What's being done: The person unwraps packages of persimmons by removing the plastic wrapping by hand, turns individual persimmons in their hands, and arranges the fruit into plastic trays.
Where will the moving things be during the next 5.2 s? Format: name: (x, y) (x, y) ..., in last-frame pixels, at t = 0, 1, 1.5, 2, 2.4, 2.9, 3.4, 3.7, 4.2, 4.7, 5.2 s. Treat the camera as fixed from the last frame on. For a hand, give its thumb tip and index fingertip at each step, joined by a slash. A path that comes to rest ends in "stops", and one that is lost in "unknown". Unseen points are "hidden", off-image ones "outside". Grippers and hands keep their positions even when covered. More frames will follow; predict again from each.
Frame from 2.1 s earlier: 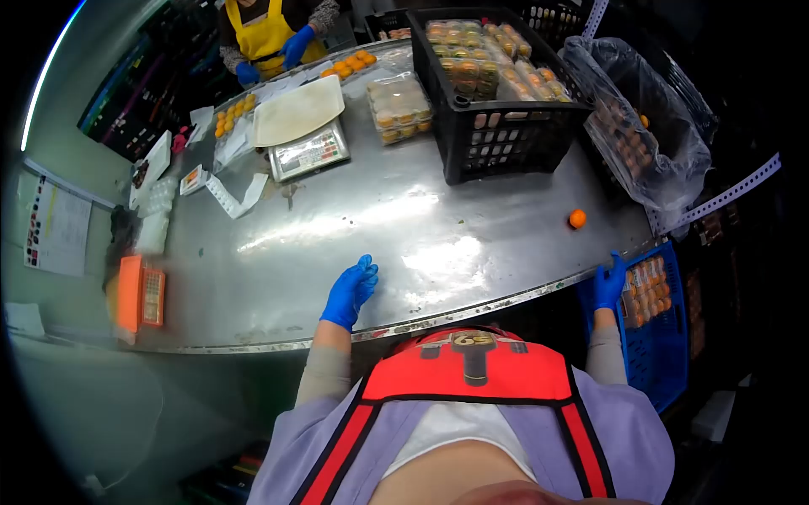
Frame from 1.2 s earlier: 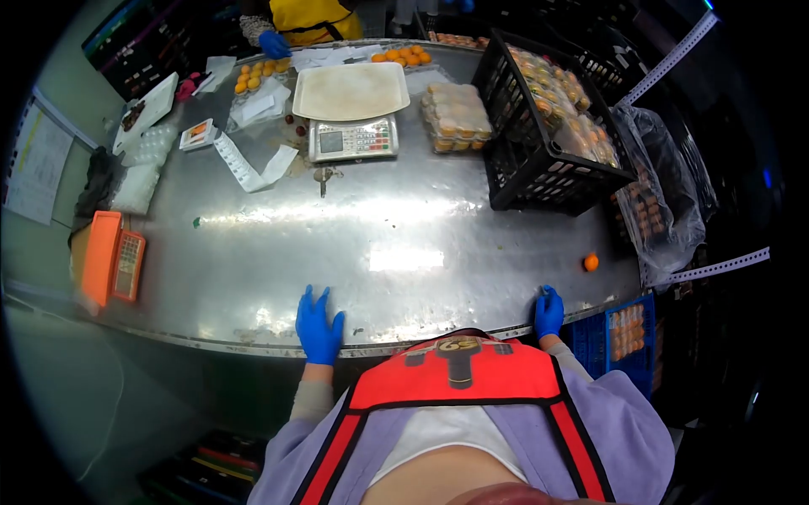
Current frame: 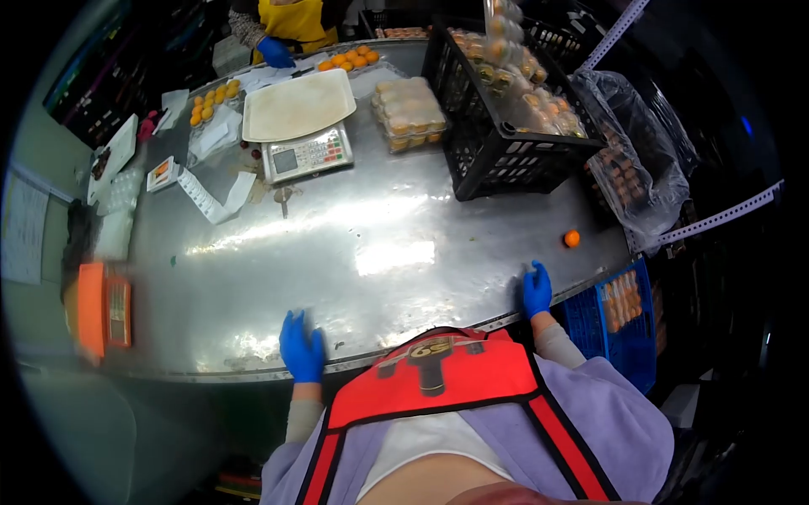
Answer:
clear plastic clamshell tray of persimmons: (531, 109) (522, 105) (540, 86) (445, 164) (393, 245) (375, 225) (385, 227) (384, 230) (384, 228) (381, 223) (389, 241)
left hand: (316, 331)/(301, 313) (338, 351)/(322, 332) (344, 358)/(325, 340) (387, 251)/(405, 235) (372, 259)/(377, 249) (371, 233)/(349, 207) (402, 256)/(400, 230) (403, 267)/(397, 241) (408, 259)/(397, 236) (395, 246)/(394, 228) (383, 240)/(390, 212)
right hand: (527, 274)/(533, 264) (527, 123)/(535, 103) (559, 76)/(564, 54) (494, 169)/(492, 133) (427, 285)/(413, 275) (405, 249)/(399, 238) (424, 244)/(414, 241) (423, 250)/(416, 244) (415, 247)/(409, 236) (407, 236)/(401, 228) (410, 256)/(405, 249)

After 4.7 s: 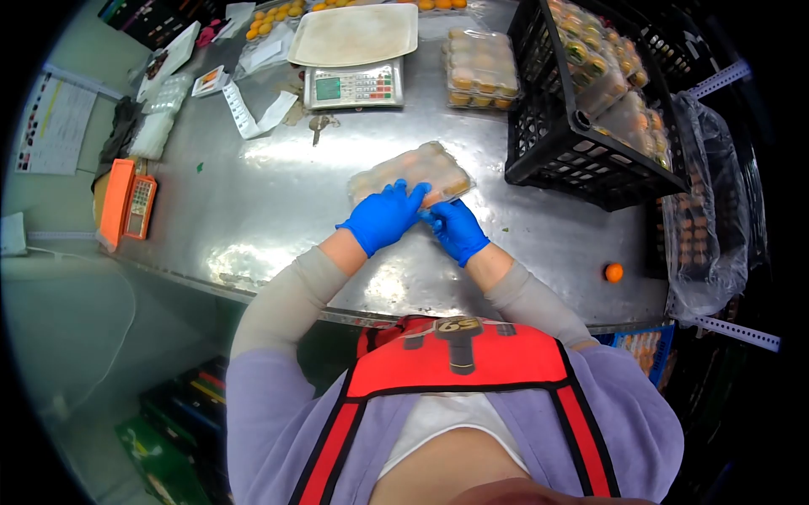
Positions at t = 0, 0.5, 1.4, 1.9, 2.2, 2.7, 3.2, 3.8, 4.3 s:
clear plastic clamshell tray of persimmons: (410, 181) (413, 202) (407, 201) (408, 204) (410, 202) (408, 203) (401, 198) stops
bright orange persimmon: hidden (425, 226) (425, 226) (425, 226) (425, 226) (425, 226) (402, 198) (418, 198) (429, 191)
left hand: (413, 212)/(418, 191) (400, 201)/(418, 172) (351, 223)/(339, 204) (361, 239)/(348, 220) (404, 244)/(399, 216) (426, 234)/(429, 217) (380, 198)/(409, 173) (413, 213)/(407, 178) (401, 214)/(393, 213)
right hand: (432, 204)/(429, 192) (431, 225)/(430, 215) (470, 210)/(467, 197) (471, 227)/(467, 217) (470, 226)/(466, 217) (469, 227)/(465, 216) (459, 208)/(453, 187) (426, 211)/(423, 180) (430, 211)/(437, 164)

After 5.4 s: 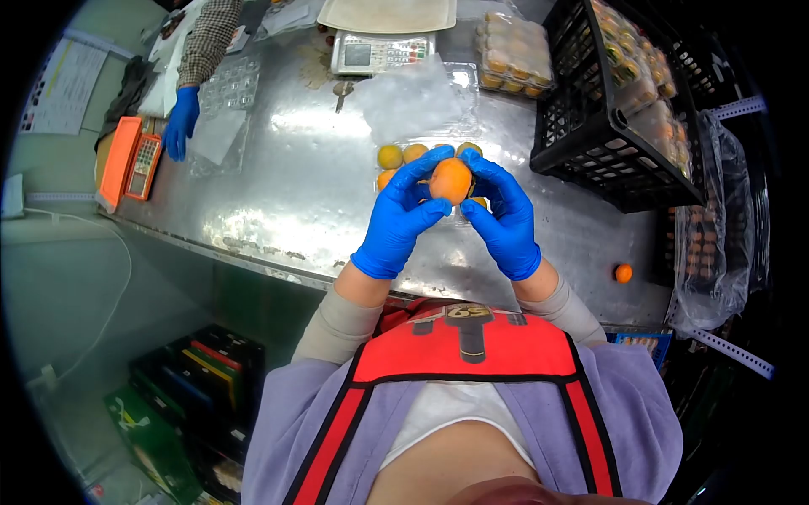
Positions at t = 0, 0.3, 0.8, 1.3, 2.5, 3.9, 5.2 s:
bright orange persimmon: (450, 181) (451, 186) (445, 183) (449, 178) (444, 157) (460, 167) (439, 167)
left hand: (450, 206)/(441, 152) (461, 217)/(447, 153) (456, 210)/(439, 150) (458, 204)/(443, 147) (451, 175)/(436, 129) (443, 168)/(455, 133) (439, 160)/(430, 141)
right hand: (465, 208)/(471, 160) (472, 204)/(472, 169) (480, 181)/(479, 157) (465, 163)/(463, 162) (458, 177)/(467, 149) (471, 192)/(455, 139) (437, 194)/(442, 142)

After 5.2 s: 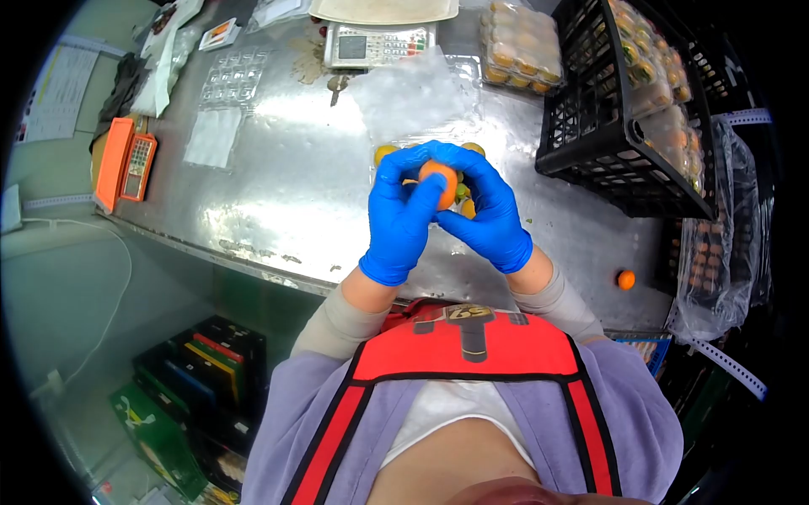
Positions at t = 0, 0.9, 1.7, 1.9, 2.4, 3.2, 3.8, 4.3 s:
bright orange persimmon: (437, 184) (449, 176) (450, 173) (453, 172) (430, 179) (309, 136) (246, 88) (245, 87)
left hand: (437, 177)/(427, 155) (431, 188)/(427, 156) (448, 198)/(432, 145) (441, 195)/(429, 143) (449, 208)/(417, 143) (338, 159)/(307, 106) (256, 93)/(239, 80) (367, 147)/(368, 117)
right hand: (434, 212)/(441, 156) (443, 205)/(451, 144) (486, 175)/(468, 130) (462, 196)/(453, 134) (466, 203)/(476, 138) (325, 165)/(323, 152) (396, 177)/(411, 145) (497, 198)/(510, 180)

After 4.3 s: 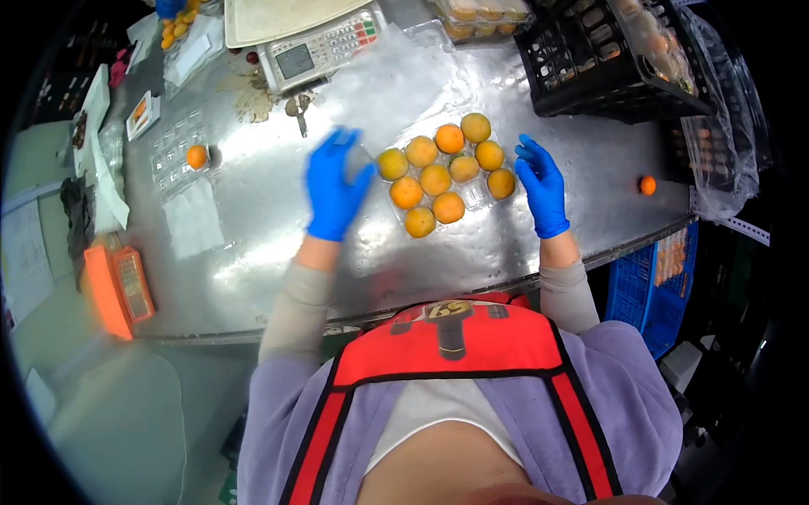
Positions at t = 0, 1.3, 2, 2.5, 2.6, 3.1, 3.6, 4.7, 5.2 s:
yellow-orange persimmon: (447, 207) (447, 207) (447, 207) (447, 207) (447, 207) (447, 207) (447, 207) (459, 233) (445, 234)
left hand: (369, 165)/(357, 134) (442, 151)/(432, 117) (414, 195)/(396, 162) (384, 224)/(365, 200) (388, 224)/(371, 200) (375, 223)/(365, 204) (408, 226)/(393, 202) (470, 263)/(452, 198) (451, 261)/(423, 188)
right hand: (520, 164)/(524, 140) (532, 191)/(530, 171) (516, 186)/(512, 167) (506, 199)/(501, 181) (507, 200)/(502, 181) (509, 201)/(504, 183) (510, 204)/(505, 185) (484, 241)/(458, 195) (445, 258)/(462, 184)

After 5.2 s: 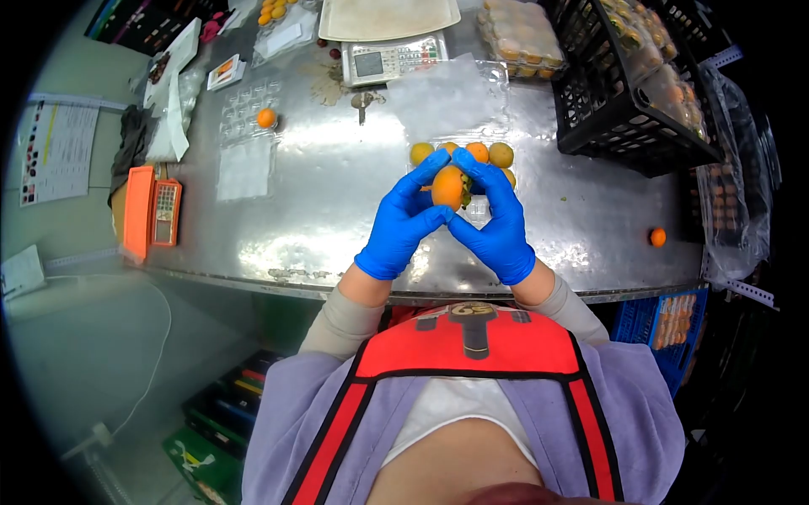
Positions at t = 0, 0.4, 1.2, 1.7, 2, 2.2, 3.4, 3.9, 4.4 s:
yellow-orange persimmon: (449, 188) (453, 183) (446, 185) (455, 178) (451, 184) (454, 182) (454, 181) (437, 181) (453, 206)
left hand: (450, 211)/(440, 155) (429, 174)/(446, 163) (455, 216)/(420, 137) (440, 195)/(433, 141) (454, 210)/(435, 142) (460, 212)/(435, 140) (456, 205)/(441, 148) (447, 202)/(431, 158) (456, 218)/(458, 191)
right hand: (447, 215)/(468, 151) (447, 212)/(464, 157) (465, 206)/(478, 140) (451, 203)/(473, 145) (455, 211)/(472, 149) (457, 206)/(473, 143) (476, 153)/(465, 150) (527, 168)/(531, 143) (524, 198)/(527, 179)

